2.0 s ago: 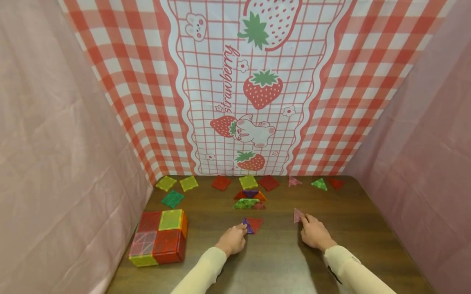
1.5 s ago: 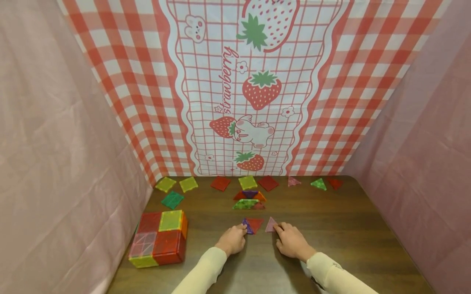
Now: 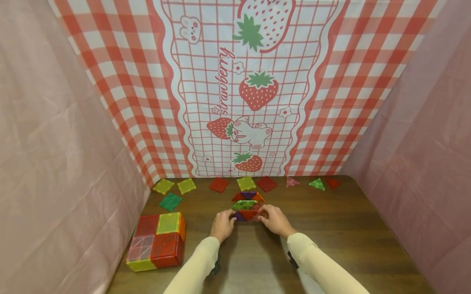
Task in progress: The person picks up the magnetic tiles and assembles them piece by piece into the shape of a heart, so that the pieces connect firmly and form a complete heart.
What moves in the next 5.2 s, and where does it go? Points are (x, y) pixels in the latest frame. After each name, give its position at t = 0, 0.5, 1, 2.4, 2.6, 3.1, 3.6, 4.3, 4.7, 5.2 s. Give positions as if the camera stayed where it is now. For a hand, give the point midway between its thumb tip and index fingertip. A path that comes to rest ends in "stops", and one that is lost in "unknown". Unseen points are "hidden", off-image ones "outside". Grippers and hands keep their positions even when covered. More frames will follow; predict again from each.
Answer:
pink triangle tile: (291, 183) (291, 183) (291, 183) (291, 183) (291, 183) (291, 181) (295, 189) (281, 223) (250, 236) (246, 235)
left hand: (240, 216) (240, 215) (241, 214) (235, 216) (236, 217) (236, 219) (235, 220) (237, 231) (248, 239) (247, 241)
right hand: (262, 215) (262, 216) (263, 216) (296, 208) (300, 200) (289, 189) (295, 198) (282, 229) (256, 242) (254, 241)

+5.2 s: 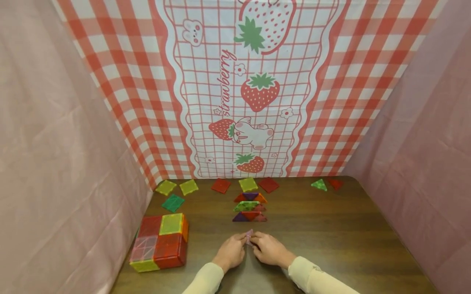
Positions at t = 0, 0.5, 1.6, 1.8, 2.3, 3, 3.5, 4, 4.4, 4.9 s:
pink triangle tile: (249, 236) (243, 237) (240, 236) (239, 236) (239, 237) (241, 236) (242, 234) stops
green patterned triangle tile: (319, 185) (319, 185) (318, 185) (317, 191) (305, 213) (263, 234) (250, 234) stops
right hand: (256, 241) (295, 207) (318, 192) (318, 198) (308, 222) (269, 242) (256, 246) (289, 221) (331, 194) (329, 191)

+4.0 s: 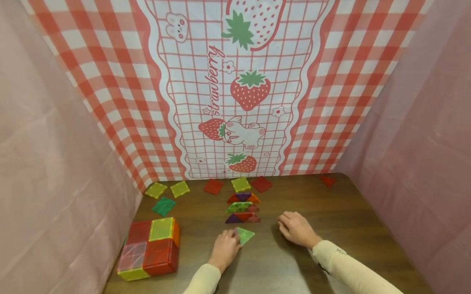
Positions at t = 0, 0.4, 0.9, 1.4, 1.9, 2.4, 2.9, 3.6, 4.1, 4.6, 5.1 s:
red triangle tile: (327, 180) (327, 180) (328, 181) (320, 196) (290, 218) (257, 236) (253, 241) (252, 240) (255, 235) stops
left hand: (244, 242) (246, 241) (244, 242) (245, 240) (244, 242) (243, 243) (239, 236) (237, 237) (238, 233) stops
right hand: (283, 221) (324, 192) (322, 189) (320, 204) (294, 227) (265, 244) (260, 240) (258, 238) (259, 233) stops

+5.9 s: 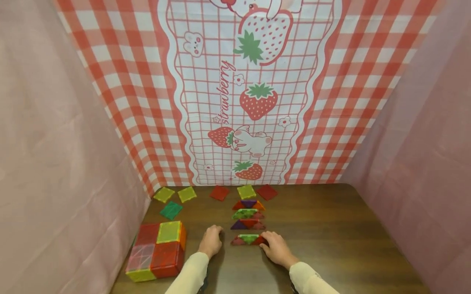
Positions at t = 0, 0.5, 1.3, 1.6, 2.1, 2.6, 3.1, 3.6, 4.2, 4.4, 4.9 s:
red square tile: (219, 193) (219, 193) (218, 195) (215, 204) (208, 226) (213, 232) (218, 238) (227, 236) stops
left hand: (226, 234) (226, 214) (227, 208) (224, 217) (224, 242) unknown
right hand: (263, 241) (263, 243) (263, 243) (262, 241) (263, 240) (263, 241) (263, 241) (262, 243) (260, 245) (264, 243) (261, 220)

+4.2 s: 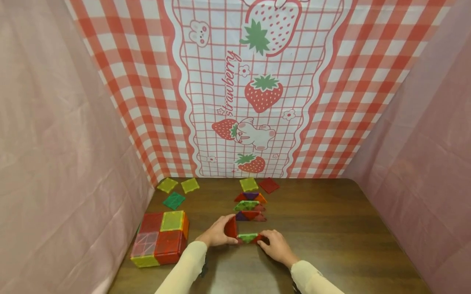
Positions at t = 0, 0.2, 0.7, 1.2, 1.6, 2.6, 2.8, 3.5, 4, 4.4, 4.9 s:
red square tile: (269, 185) (269, 185) (269, 185) (269, 185) (269, 185) (269, 185) (269, 185) (271, 186) (286, 204) (284, 210) (280, 211)
right hand: (262, 238) (265, 235) (263, 213) (261, 216) (259, 217) (281, 197) (282, 189) (275, 196) (292, 209) (290, 212) (284, 213)

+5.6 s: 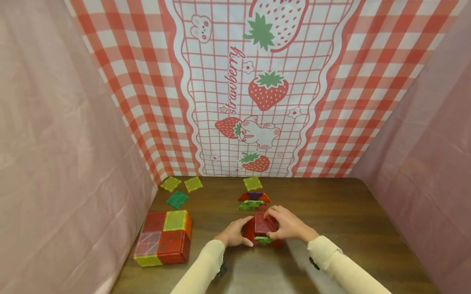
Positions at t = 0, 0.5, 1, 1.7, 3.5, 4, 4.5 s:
red square tile: (265, 223) (267, 228) (268, 229) (267, 230) (268, 230) (268, 230) (258, 229)
yellow-green square tile: (193, 184) (193, 184) (193, 184) (193, 184) hidden (225, 222) (242, 213)
left hand: (258, 229) (260, 230) (261, 231) (225, 185) unknown
right hand: (270, 225) (268, 230) (268, 231) (269, 232) (287, 235) (285, 236) (276, 236)

